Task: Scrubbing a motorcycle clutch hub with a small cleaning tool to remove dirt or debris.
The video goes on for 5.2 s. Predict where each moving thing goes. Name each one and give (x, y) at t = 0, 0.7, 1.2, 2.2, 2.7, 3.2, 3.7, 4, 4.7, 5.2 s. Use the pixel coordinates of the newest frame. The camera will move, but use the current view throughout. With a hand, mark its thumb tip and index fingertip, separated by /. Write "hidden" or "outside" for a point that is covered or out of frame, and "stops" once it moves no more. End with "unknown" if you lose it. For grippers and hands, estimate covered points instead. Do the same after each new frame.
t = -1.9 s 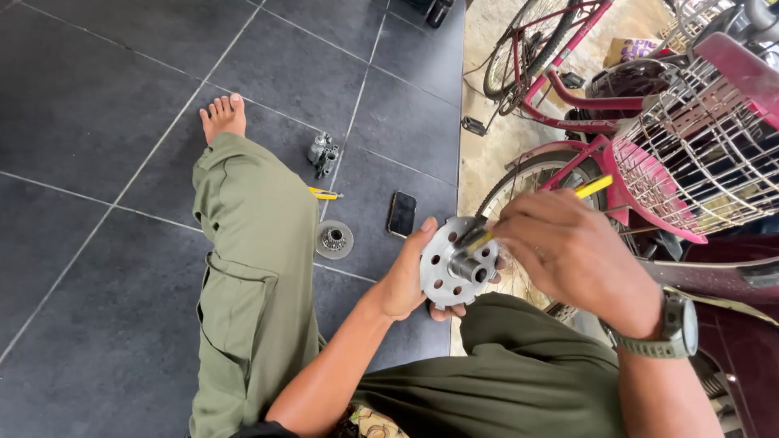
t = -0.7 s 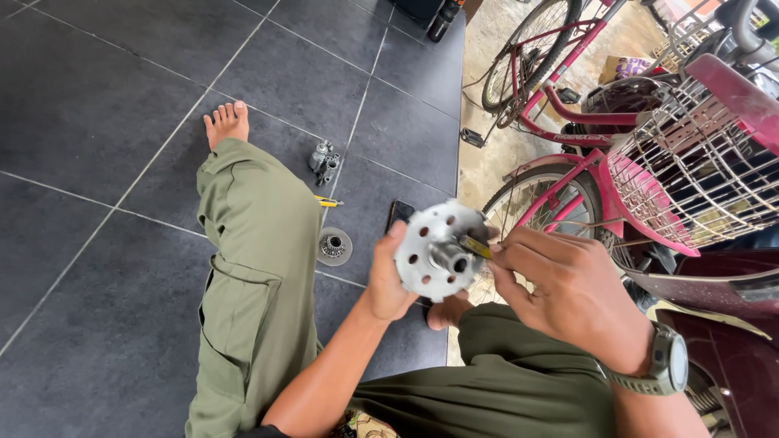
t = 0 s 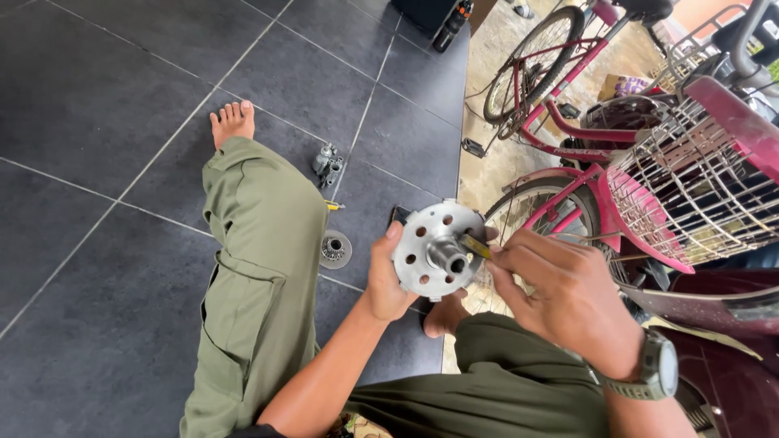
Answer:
silver perforated clutch hub: (439, 251) (446, 261) (439, 252) (443, 253) (423, 234) (432, 237) (436, 245) (439, 245) (437, 246) (434, 239)
yellow-handled wire brush: (480, 248) (469, 247) (479, 249) (476, 248) (508, 252) (469, 248) (450, 270) (449, 273) (453, 269) (460, 260)
left hand: (395, 223)/(466, 209) (403, 236)/(456, 231) (391, 228)/(468, 213) (400, 225)/(470, 215) (374, 218)/(442, 189) (387, 218)/(438, 201) (395, 221)/(446, 210) (396, 220)/(445, 213) (394, 219)/(446, 213) (393, 232)/(423, 180)
right hand: (496, 269)/(503, 268) (485, 265)/(491, 265) (494, 267)/(505, 268) (492, 268)/(498, 265) (525, 267)/(528, 261) (488, 259)/(480, 253) (474, 278)/(466, 273) (471, 278)/(463, 274) (476, 279)/(467, 274) (477, 271)/(481, 269)

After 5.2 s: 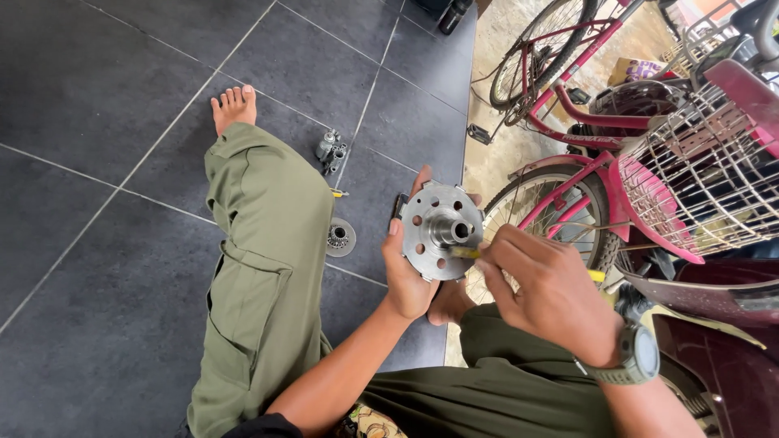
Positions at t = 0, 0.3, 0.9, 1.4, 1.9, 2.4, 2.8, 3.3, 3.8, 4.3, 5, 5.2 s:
silver perforated clutch hub: (441, 231) (438, 229) (437, 228) (439, 233) (430, 229) (421, 235) (421, 233) (428, 233) stops
yellow-handled wire brush: (467, 253) (464, 253) (464, 254) (442, 272) (440, 280) (498, 240) (503, 247) (474, 262) (469, 265) (462, 269) (485, 249) (477, 248)
left hand: (398, 224)/(430, 170) (396, 222)/(427, 167) (395, 228)/(424, 167) (397, 238)/(426, 174) (386, 246)/(409, 185) (366, 246)/(399, 189) (365, 253)/(399, 185) (367, 237)/(411, 180) (361, 242)/(425, 175) (371, 235)/(431, 176) (376, 236)/(429, 175) (385, 242)/(422, 175)
right hand: (485, 265)/(489, 263) (483, 266)/(485, 263) (483, 268)/(486, 266) (462, 291)/(461, 279) (458, 292)/(456, 286) (513, 257)/(520, 257) (518, 262)/(523, 255) (496, 272)/(494, 265) (489, 270)/(487, 266) (485, 279)/(482, 268) (507, 260)/(506, 256) (493, 260)/(499, 261)

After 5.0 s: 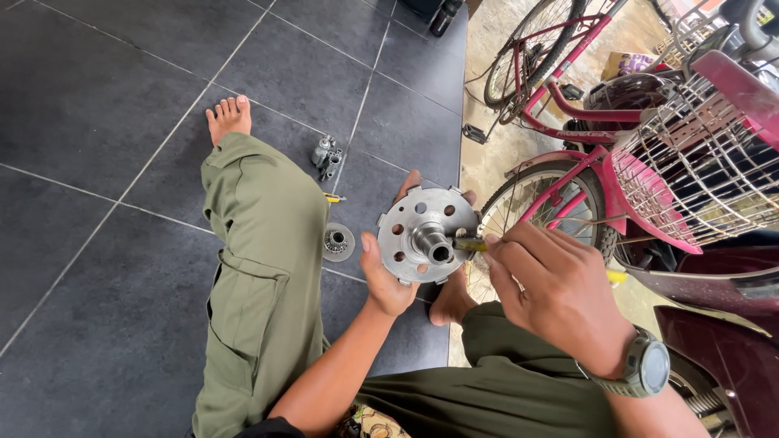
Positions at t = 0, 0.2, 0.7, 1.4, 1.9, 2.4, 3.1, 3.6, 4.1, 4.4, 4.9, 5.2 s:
silver perforated clutch hub: (426, 235) (424, 233) (427, 230) (428, 231) (433, 240) (430, 233) (427, 231) (443, 243) stops
yellow-handled wire brush: (475, 246) (467, 245) (468, 235) (468, 239) (464, 234) (468, 241) (467, 246) (468, 232) (475, 237) (477, 236) (462, 231) (463, 227)
left hand: (366, 237)/(418, 174) (376, 242)/(411, 174) (355, 235)/(405, 178) (372, 231)/(413, 175) (379, 238)/(425, 186) (375, 234)/(417, 180) (364, 231)/(412, 178) (389, 236)/(441, 188) (389, 229)/(443, 185) stops
right hand: (497, 257)/(496, 252) (483, 257)/(490, 258) (480, 249)/(489, 256) (483, 258)/(488, 259) (477, 252)/(483, 251) (484, 262)/(492, 262) (480, 265)/(490, 267) (485, 251)/(488, 248) (493, 255)/(496, 252) (498, 252)/(497, 242) (483, 243)/(482, 234) (488, 243)/(482, 226)

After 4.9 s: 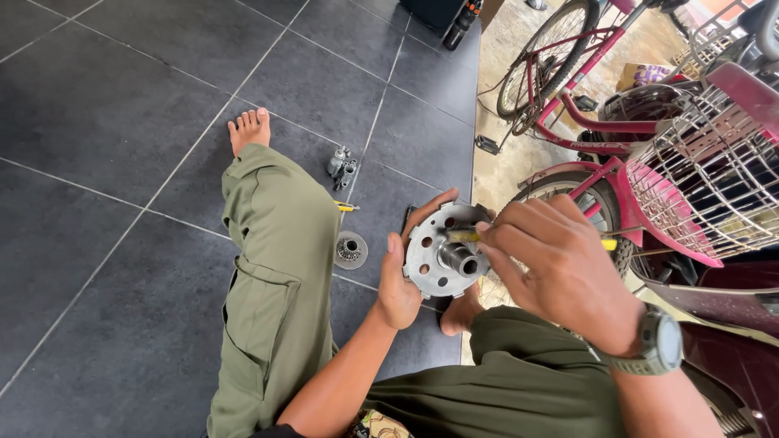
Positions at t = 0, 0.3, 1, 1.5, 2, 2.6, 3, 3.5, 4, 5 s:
silver perforated clutch hub: (447, 251) (444, 246) (457, 258) (393, 274) (382, 270) (377, 266) (379, 268) (385, 269) (385, 273) (388, 277)
yellow-handled wire brush: (465, 236) (466, 232) (479, 233) (421, 245) (416, 247) (406, 250) (397, 256) (399, 256) (391, 269) (394, 268)
left hand: (393, 233)/(453, 195) (395, 229)/(452, 191) (407, 256)/(453, 185) (335, 271)/(369, 192) (329, 262)/(385, 198) (323, 263)/(377, 197) (328, 265)/(381, 202) (336, 259)/(391, 203) (346, 256)/(397, 210) (348, 248)/(405, 222)
right hand: (486, 248)/(484, 238) (491, 248)/(484, 231) (510, 248)/(508, 239) (453, 262)/(440, 248) (443, 255)/(446, 250) (429, 248)/(437, 254) (420, 255)/(430, 258) (420, 251)/(427, 259) (410, 259)/(426, 268) (407, 261)/(431, 268)

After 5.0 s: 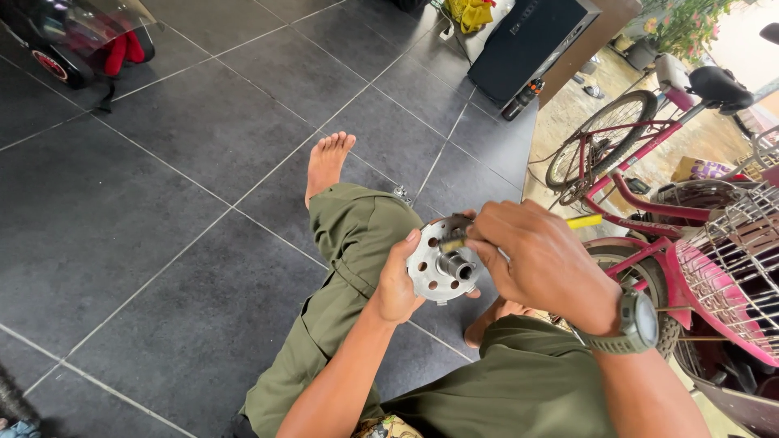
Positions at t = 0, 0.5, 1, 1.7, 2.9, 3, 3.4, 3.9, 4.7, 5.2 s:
silver perforated clutch hub: (443, 259) (445, 261) (441, 258) (445, 258) (442, 268) (448, 266) (448, 265) (441, 268) (445, 270) (433, 275)
yellow-handled wire brush: (455, 245) (459, 244) (474, 218) (453, 237) (438, 260) (454, 244) (454, 247) (435, 255) (446, 242) (419, 278)
left hand: (415, 226)/(466, 215) (412, 224)/(466, 216) (403, 237)/(467, 221) (411, 225)/(466, 221) (407, 232)/(463, 232) (408, 237)/(468, 231) (412, 231)/(473, 232) (413, 230)/(468, 237) (416, 230)/(472, 245) (415, 230)/(458, 258)
right hand: (469, 238)/(487, 250) (472, 238)/(488, 251) (486, 219)/(494, 223) (469, 234)/(479, 245) (460, 260)/(459, 255) (472, 243)/(474, 239) (473, 245)/(485, 246) (450, 256)/(461, 260) (466, 236)/(481, 245) (434, 270)/(448, 275)

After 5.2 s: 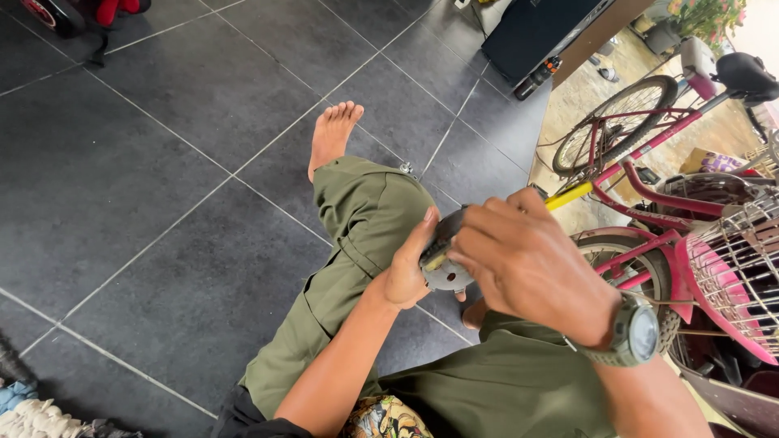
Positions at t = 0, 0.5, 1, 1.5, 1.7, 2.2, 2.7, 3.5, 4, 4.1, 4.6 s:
silver perforated clutch hub: (447, 258) (447, 257) (450, 259) (448, 246) (450, 255) (443, 259) (447, 251) (447, 263) (453, 265) (459, 270) (453, 269)
yellow-handled wire brush: (437, 260) (440, 259) (444, 247) (441, 269) (442, 250) (436, 261) (439, 276) (445, 265) (440, 271) (446, 252) (441, 273)
left hand: (431, 211)/(474, 242) (433, 212)/(477, 234) (433, 215)/(477, 238) (431, 211)/(476, 239) (431, 213)/(476, 235) (429, 217)/(469, 257) (433, 217)/(479, 244) (442, 225)/(464, 244) (441, 218)/(467, 258) (444, 217)/(491, 261) (446, 221)/(469, 251)
right hand: (454, 253)/(469, 259) (469, 258)/(467, 253) (477, 246)/(476, 245) (471, 266)/(477, 269) (471, 244)/(474, 246) (471, 257)/(465, 259) (466, 269)/(477, 274) (458, 249)/(469, 243) (460, 264)/(464, 258) (478, 243)/(479, 241) (450, 263)/(472, 261)

